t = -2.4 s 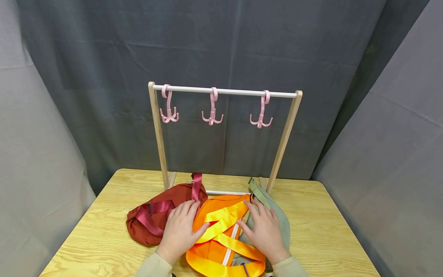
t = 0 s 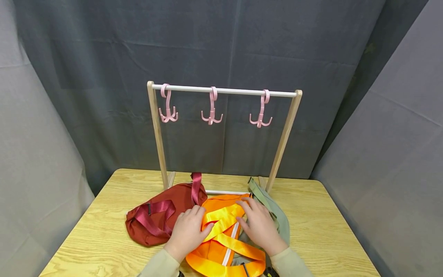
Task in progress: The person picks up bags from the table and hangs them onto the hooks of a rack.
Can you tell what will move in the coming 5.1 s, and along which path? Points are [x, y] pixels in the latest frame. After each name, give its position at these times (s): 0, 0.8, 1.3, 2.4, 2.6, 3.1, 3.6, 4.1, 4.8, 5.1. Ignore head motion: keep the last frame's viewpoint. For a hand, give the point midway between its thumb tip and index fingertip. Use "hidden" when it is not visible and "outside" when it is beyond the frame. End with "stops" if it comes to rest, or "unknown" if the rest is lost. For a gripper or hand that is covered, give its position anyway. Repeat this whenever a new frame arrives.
left hand: [216, 217] [219, 220] [219, 221] [221, 223] [221, 223] [221, 223] [210, 218] [198, 222] [193, 232] [190, 234]
right hand: [242, 208] [232, 214] [229, 217] [234, 215] [235, 215] [237, 216] [231, 214] [221, 212] [209, 214] [208, 215]

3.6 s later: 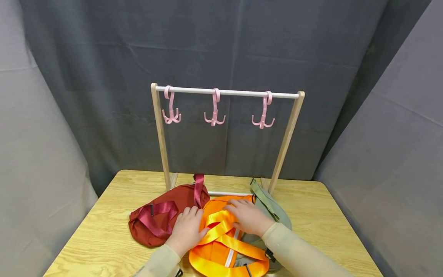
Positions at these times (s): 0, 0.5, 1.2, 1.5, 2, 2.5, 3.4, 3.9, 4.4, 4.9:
left hand: [213, 219] [200, 223] [195, 233] [193, 235] [193, 231] [195, 226] [199, 218] [196, 208] [195, 204] [194, 201]
right hand: [233, 215] [223, 213] [212, 215] [210, 216] [209, 216] [205, 216] [205, 209] [210, 199] [211, 196] [212, 192]

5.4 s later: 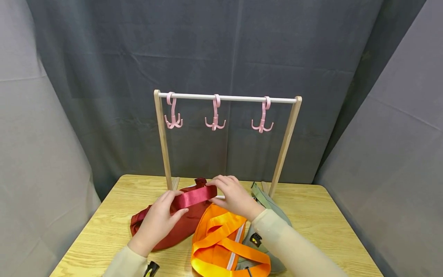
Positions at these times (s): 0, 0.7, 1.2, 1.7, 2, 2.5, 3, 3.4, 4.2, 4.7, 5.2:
left hand: [193, 201] [191, 196] [189, 191] [185, 187] [182, 184] [180, 182] [179, 177] [177, 172] [173, 160] [171, 151] [169, 144]
right hand: [215, 192] [216, 187] [217, 184] [216, 181] [215, 178] [213, 174] [212, 168] [211, 166] [208, 157] [205, 150] [204, 143]

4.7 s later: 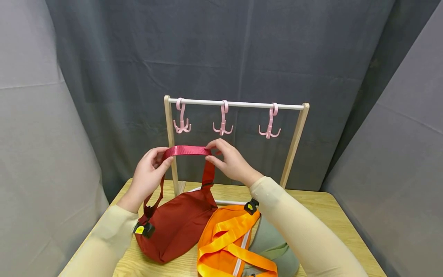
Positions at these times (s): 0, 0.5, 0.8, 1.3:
left hand: [180, 154] [178, 148] [176, 145] [174, 140]
right hand: [213, 154] [211, 147] [210, 144] [208, 141]

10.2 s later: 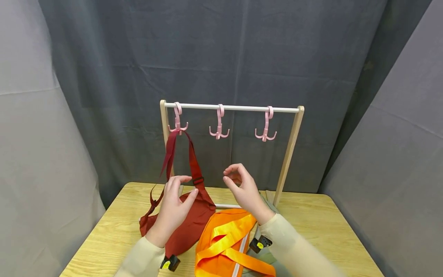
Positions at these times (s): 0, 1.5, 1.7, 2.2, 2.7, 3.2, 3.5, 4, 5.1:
left hand: [202, 184] [220, 210] [222, 214] [227, 223] [229, 227] [230, 228] [231, 230] [231, 233] [230, 236]
right hand: [231, 174] [240, 203] [241, 207] [242, 214] [242, 218] [243, 217] [244, 217] [239, 222] [239, 230]

